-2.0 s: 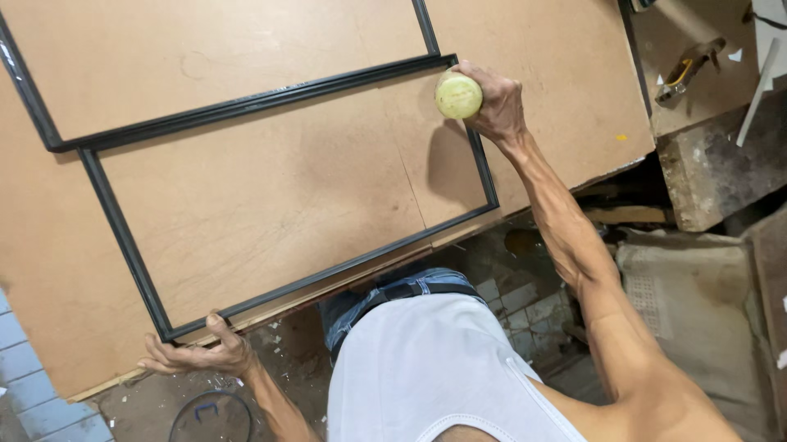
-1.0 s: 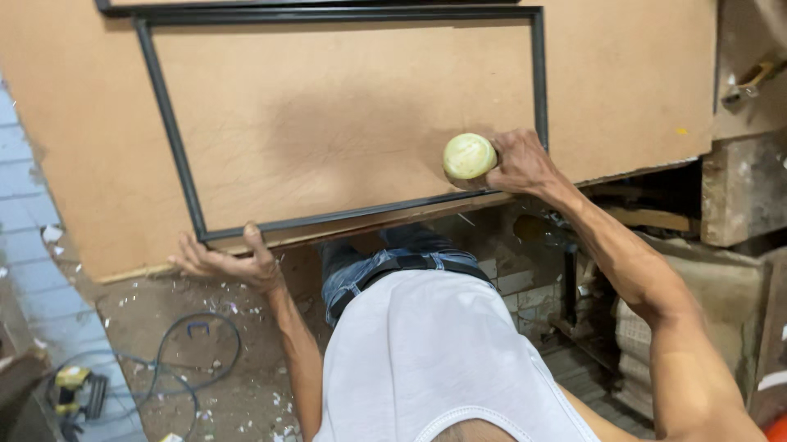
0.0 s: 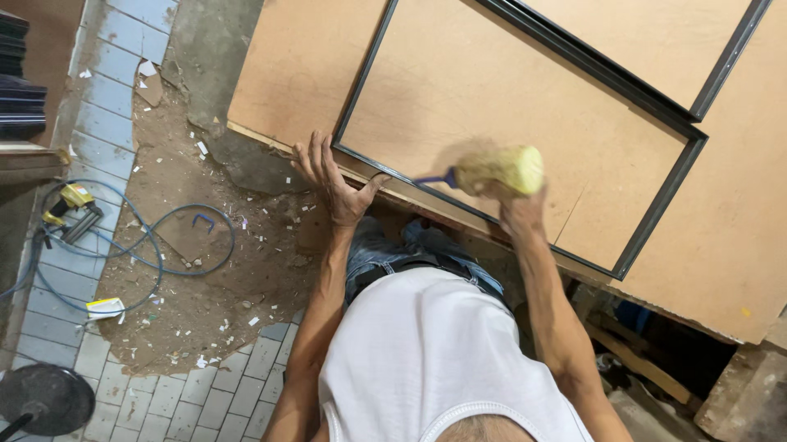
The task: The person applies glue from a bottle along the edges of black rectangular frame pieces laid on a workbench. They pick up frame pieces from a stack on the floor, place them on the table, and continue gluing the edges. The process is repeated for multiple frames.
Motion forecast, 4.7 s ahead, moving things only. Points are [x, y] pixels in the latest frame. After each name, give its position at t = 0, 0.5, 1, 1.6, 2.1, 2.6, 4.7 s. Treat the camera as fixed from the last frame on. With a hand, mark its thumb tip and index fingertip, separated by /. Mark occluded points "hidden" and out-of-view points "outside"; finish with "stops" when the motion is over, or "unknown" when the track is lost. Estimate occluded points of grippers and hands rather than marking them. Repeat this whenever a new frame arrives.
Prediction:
yellow glue bottle with purple nozzle: [494, 172] [498, 168] [436, 81] [423, 107] [524, 38] [680, 227] [698, 317]
black rectangular frame: [516, 129] [516, 129] [516, 129] [516, 129] [516, 129] [517, 136] [629, 30]
black rectangular frame: [646, 25] [646, 25] [646, 25] [646, 25] [646, 25] outside outside
left hand: [389, 177]/[327, 136] [392, 174]/[326, 135] [402, 169]/[339, 139] [403, 178]/[342, 148] [400, 180]/[330, 145] [433, 203]/[426, 189] outside
right hand: [491, 171]/[492, 158] [485, 176]/[495, 155] [430, 97]/[431, 72] [410, 104]/[422, 72] [506, 48]/[516, 33] [682, 230]/[687, 209] [705, 341]/[693, 303]

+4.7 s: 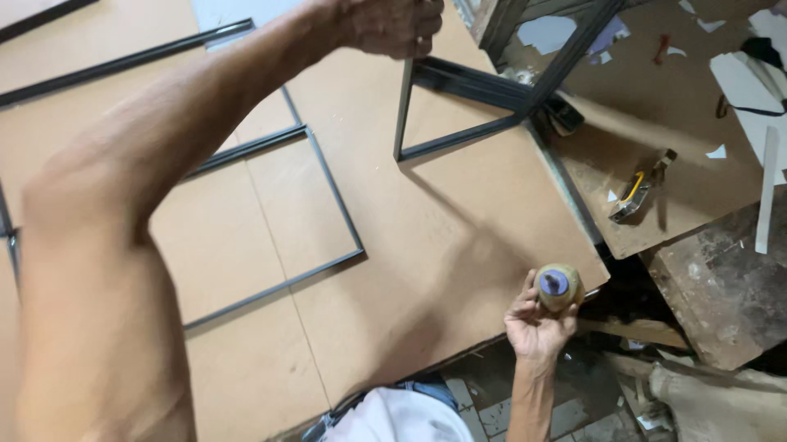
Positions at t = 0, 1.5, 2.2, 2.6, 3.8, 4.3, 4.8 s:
yellow glue bottle with purple nozzle: [557, 287] [232, 330] [124, 387] [121, 378] [213, 266] [367, 222] [363, 253]
black rectangular frame: [172, 258] [223, 331] [209, 344] stops
left hand: [410, 62]/[391, 49] [265, 408]/[241, 397] [155, 437]/outside outside [165, 434]/outside [160, 440]/outside [160, 440]/outside
right hand: [578, 306]/[547, 275] [229, 347]/[227, 329] [132, 398]/[123, 387] [125, 398]/[112, 370] [206, 279]/[193, 249] [349, 230]/[355, 215] [353, 259]/[356, 231]

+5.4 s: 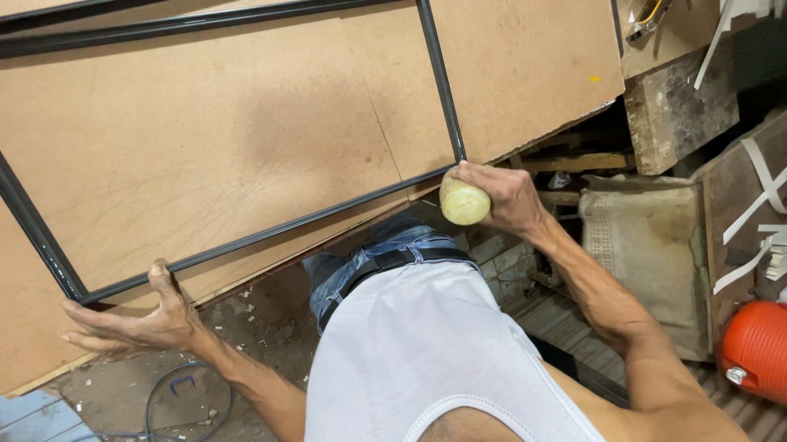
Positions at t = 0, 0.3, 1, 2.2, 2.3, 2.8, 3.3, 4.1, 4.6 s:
yellow glue bottle with purple nozzle: [465, 199] [416, 140] [67, 200] [653, 90] [658, 88] [600, 115] [546, 122] [509, 107] [567, 90]
black rectangular frame: [234, 141] [234, 141] [234, 141] [255, 128] [260, 128] [209, 59] outside outside outside
left hand: [161, 267]/[73, 302] [161, 259]/[69, 300] [194, 242]/[69, 279] [222, 250]/[165, 243] [257, 239]/[232, 235] [220, 171]/[200, 172] [270, 10]/outside outside outside
right hand: [457, 202]/[457, 169] [418, 148]/[406, 125] [82, 212]/[57, 207] [663, 97]/[649, 80] [676, 87]/[654, 77] [603, 121]/[592, 100] [557, 126]/[533, 108] [528, 111]/[500, 103] [587, 103]/[556, 81]

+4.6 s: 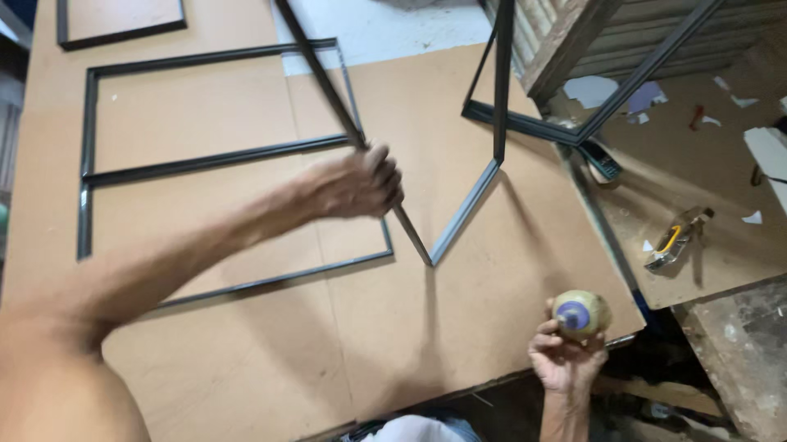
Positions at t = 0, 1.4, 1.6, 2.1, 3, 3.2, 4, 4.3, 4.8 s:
yellow glue bottle with purple nozzle: [579, 314] [194, 337] [183, 350] [182, 356] [160, 286] [190, 287] [435, 241] [396, 281] [431, 414]
black rectangular frame: [412, 86] [249, 349] stops
left hand: [381, 189]/[374, 182] [196, 419]/outside [200, 415]/outside [200, 427]/outside [206, 432]/outside [203, 432]/outside [188, 434]/outside [190, 433]/outside [196, 437]/outside
right hand: [601, 333]/[570, 302] [202, 350]/[197, 341] [190, 363]/[183, 355] [180, 373]/[174, 351] [152, 295]/[144, 268] [184, 300]/[171, 270] [408, 241]/[425, 228] [390, 278]/[396, 261] [429, 409]/[428, 381]

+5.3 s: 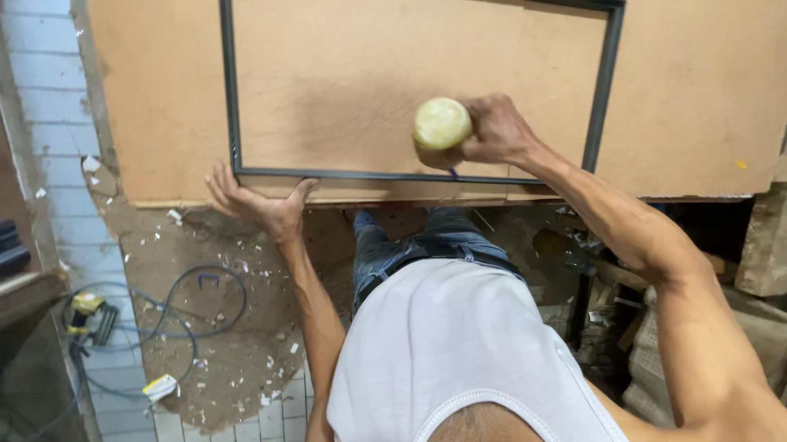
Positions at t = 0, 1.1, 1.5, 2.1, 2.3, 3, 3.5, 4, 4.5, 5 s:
yellow glue bottle with purple nozzle: [441, 130] [583, 151] [653, 157] [679, 160] [660, 156] [647, 163] [635, 162] [627, 147] [627, 141] [640, 147]
black rectangular frame: [416, 83] [416, 83] [416, 83] [429, 83] [426, 82] [370, 31] outside stops
left hand: [316, 175]/[224, 163] [309, 180]/[225, 168] [297, 181]/[213, 171] [363, 180]/[351, 167] [364, 176]/[350, 165] [332, 125]/[314, 112] outside [753, 115]/[774, 103] [717, 181]/[734, 175] [612, 147]/[627, 137]
right hand: [446, 150]/[436, 112] [569, 164]/[571, 149] [645, 171]/[649, 163] [696, 158]/[679, 141] [691, 158]/[664, 133] [674, 161]/[646, 142] [656, 165]/[631, 142] [643, 152]/[613, 138] [640, 143]/[614, 126] [657, 154]/[634, 135]

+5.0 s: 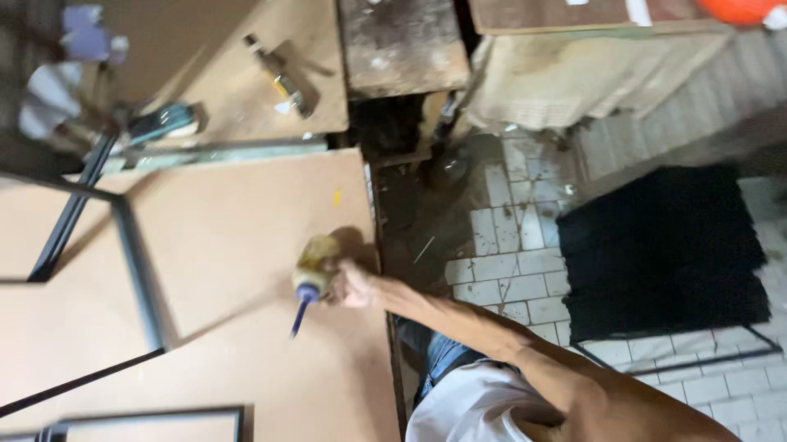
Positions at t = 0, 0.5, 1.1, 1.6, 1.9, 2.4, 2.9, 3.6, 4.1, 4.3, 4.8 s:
yellow glue bottle with purple nozzle: [315, 268] [381, 201] [262, 314] outside outside outside outside outside outside outside [181, 357]
black rectangular frame: [49, 289] outside outside outside outside stops
left hand: [318, 321]/[306, 309] outside outside outside outside outside outside outside outside outside outside
right hand: [319, 258]/[303, 268] [396, 194]/[364, 201] [271, 310]/[250, 317] outside outside outside outside outside outside outside [177, 377]/[152, 364]

